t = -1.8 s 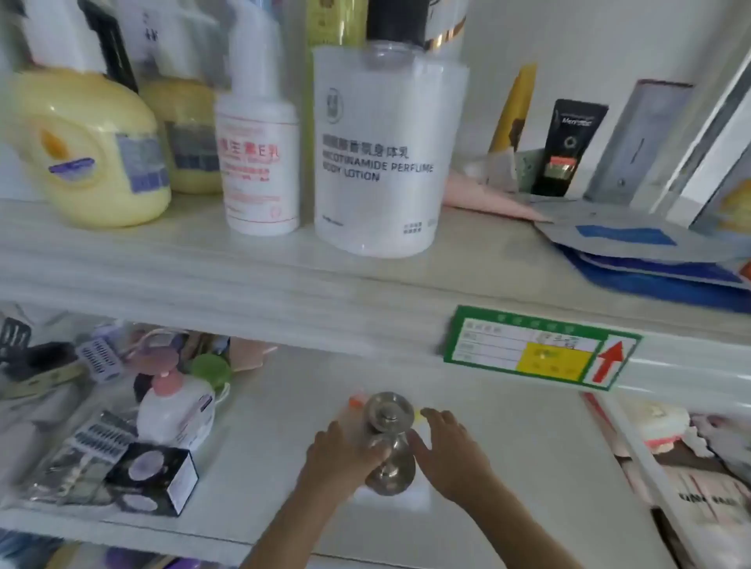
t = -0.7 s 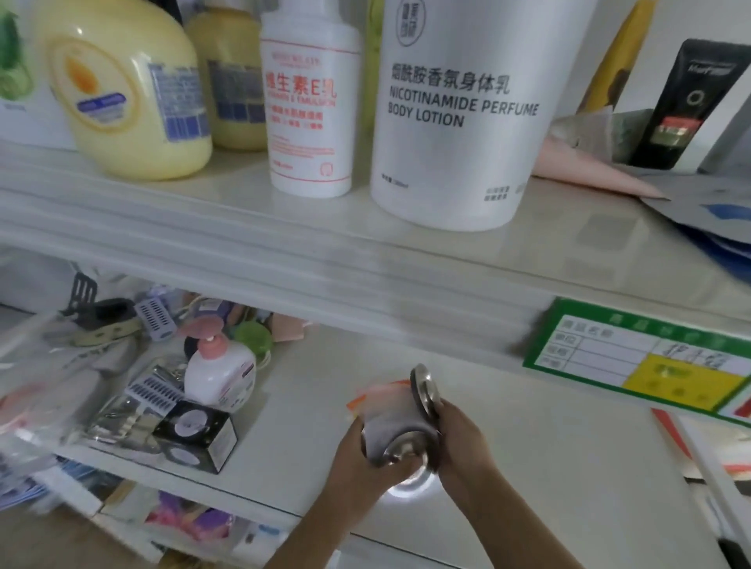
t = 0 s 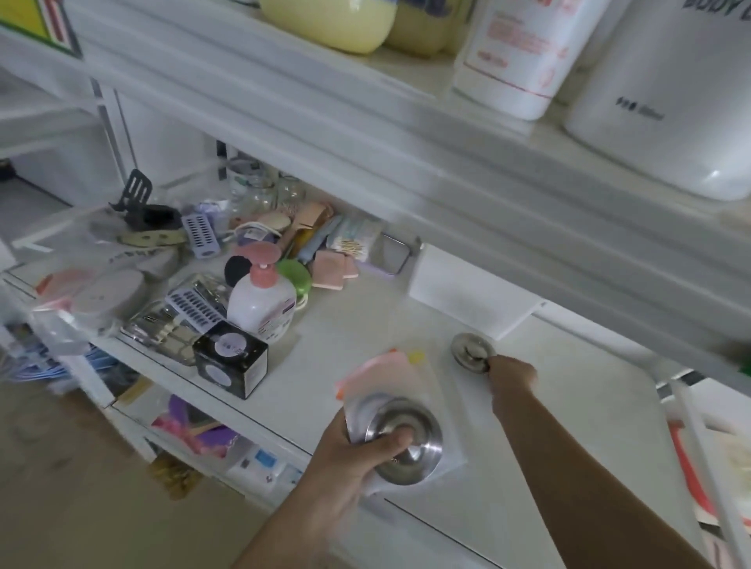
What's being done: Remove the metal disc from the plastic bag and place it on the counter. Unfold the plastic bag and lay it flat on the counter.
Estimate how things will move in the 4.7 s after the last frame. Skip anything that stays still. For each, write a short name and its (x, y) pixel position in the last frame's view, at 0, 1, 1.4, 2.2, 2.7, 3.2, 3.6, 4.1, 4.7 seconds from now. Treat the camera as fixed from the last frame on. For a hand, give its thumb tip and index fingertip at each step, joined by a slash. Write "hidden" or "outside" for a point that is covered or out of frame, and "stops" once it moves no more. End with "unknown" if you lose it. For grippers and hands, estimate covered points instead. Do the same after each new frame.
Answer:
medium metal disc: (402, 441) (419, 428) (475, 406) hidden hidden hidden (471, 414) stops
large metal disc: hidden (396, 396) (371, 412) (410, 402) (423, 393) (437, 386) (475, 469) (443, 480) (489, 501)
translucent bag with pink trim: (399, 413) (406, 397) (383, 410) (426, 415) (421, 422) (399, 427) (373, 386) (377, 405) (432, 435)
translucent bag with orange trim: (378, 418) (382, 401) (358, 408) (397, 403) (424, 399) (399, 385) (352, 389) (360, 411) (409, 437)
left hand: (412, 447)/(407, 408) (393, 386)/(418, 395) (371, 392)/(355, 383) (408, 399)/(387, 369) (413, 398)/(413, 365) (394, 405)/(406, 394) (353, 369)/(366, 365) (353, 385)/(364, 372) (411, 413)/(422, 401)
right hand: (486, 362)/(486, 358) (442, 414)/(434, 418) (494, 399)/(484, 414) (444, 363)/(435, 388) (449, 369)/(445, 364) (456, 379)/(452, 372) (488, 463)/(485, 463) (459, 468)/(460, 472) (453, 399)/(445, 402)

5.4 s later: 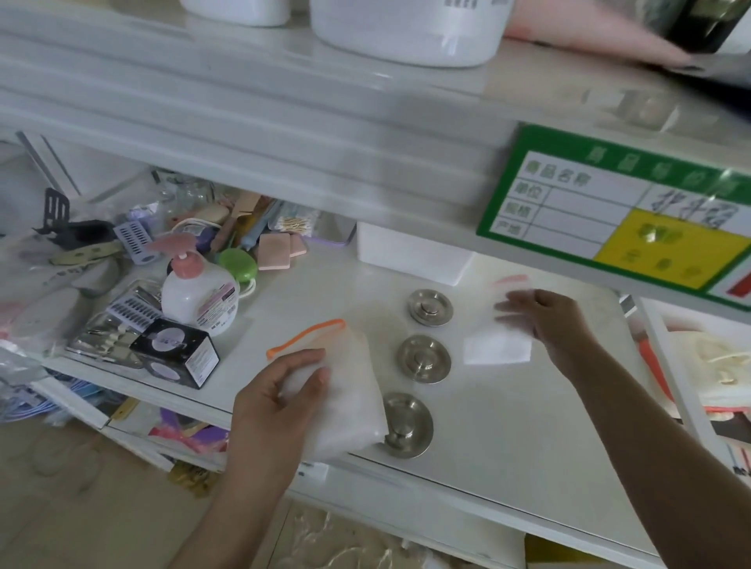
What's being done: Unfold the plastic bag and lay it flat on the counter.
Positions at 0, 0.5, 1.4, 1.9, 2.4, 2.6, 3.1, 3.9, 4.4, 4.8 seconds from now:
translucent bag with pink trim: (499, 323) (500, 341) stops
translucent bag with orange trim: (334, 391) (351, 409) (412, 410) (408, 404) (408, 426) (544, 380) (585, 341) (578, 365) stops
translucent bag with yellow trim: hidden hidden hidden hidden (427, 411) (404, 402) (411, 419) (425, 432) (448, 436) (462, 434)
translucent bag with yellow trim: hidden hidden hidden hidden (425, 410) (402, 402) (410, 419) (423, 431) (446, 435) (453, 434)
left hand: (326, 372)/(329, 358) (338, 401)/(339, 362) (409, 411)/(390, 366) (405, 426)/(369, 371) (447, 454)/(418, 391) (391, 405)/(397, 374) (405, 416)/(410, 391) (413, 424)/(426, 400) (441, 436)/(440, 408) (433, 417)/(429, 400)
right hand: (512, 300)/(510, 299) (512, 326)/(530, 326) (447, 367)/(447, 376) (421, 395)/(427, 395) (463, 398)/(461, 399) (572, 348)/(560, 355) (608, 328)/(603, 328) (605, 350)/(615, 359) (483, 393)/(473, 414) (504, 402)/(466, 413)

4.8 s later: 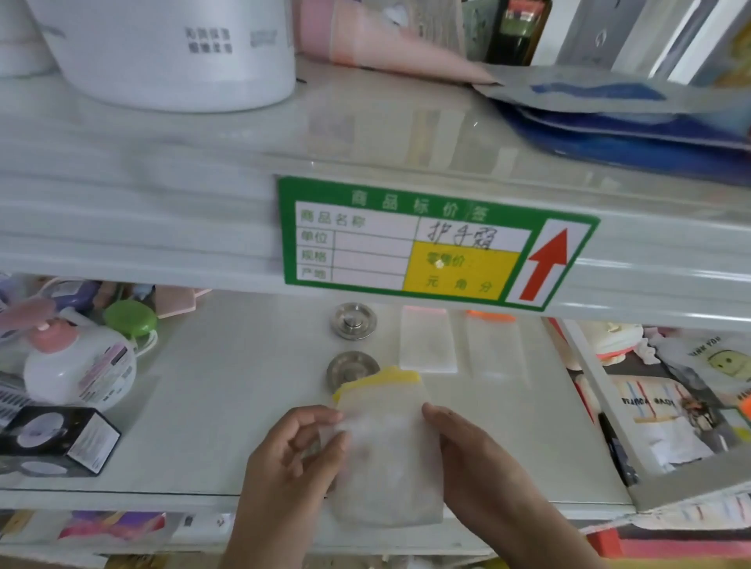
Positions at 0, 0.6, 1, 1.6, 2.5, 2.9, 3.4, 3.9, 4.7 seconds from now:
translucent bag with yellow trim: (390, 448) (433, 422) (447, 443) (439, 437) (444, 432) (444, 432) (449, 439) (436, 438) (436, 438)
translucent bag with yellow trim: (380, 451) (309, 431) (323, 435) (341, 441) (510, 438) (514, 444) stops
left hand: (354, 441)/(348, 424) (290, 425)/(299, 408) (304, 429)/(316, 410) (323, 431)/(337, 409) (490, 439)/(495, 392) (394, 396)/(392, 378) (432, 395)/(413, 397) (451, 456)/(452, 414) (360, 437)/(350, 395)
right hand: (423, 406)/(394, 423) (450, 390)/(454, 399) (464, 422)/(475, 426) (457, 413)/(471, 410) (530, 406)/(526, 415) (536, 416)/(541, 425) (522, 422)/(536, 397) (496, 446)/(494, 415) (432, 464)/(426, 427)

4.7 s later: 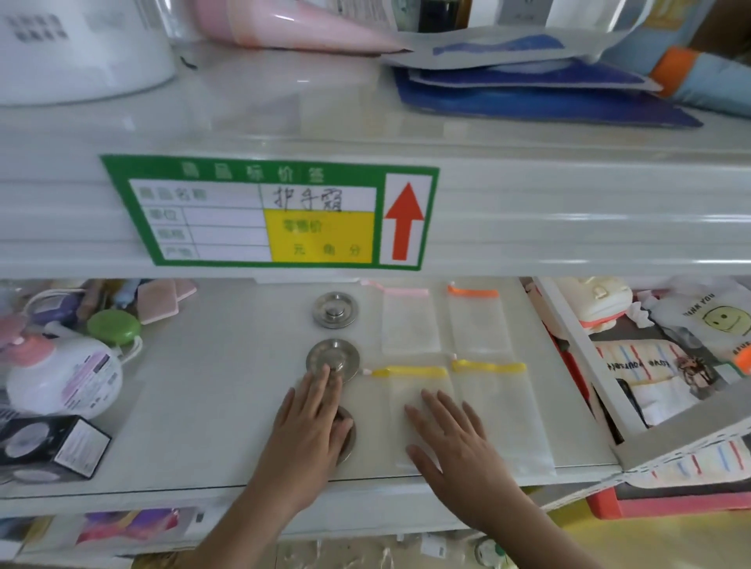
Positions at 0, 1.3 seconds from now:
left hand: (344, 421)/(333, 382) (309, 427)/(299, 401)
right hand: (411, 441)/(409, 406) (465, 421)/(477, 389)

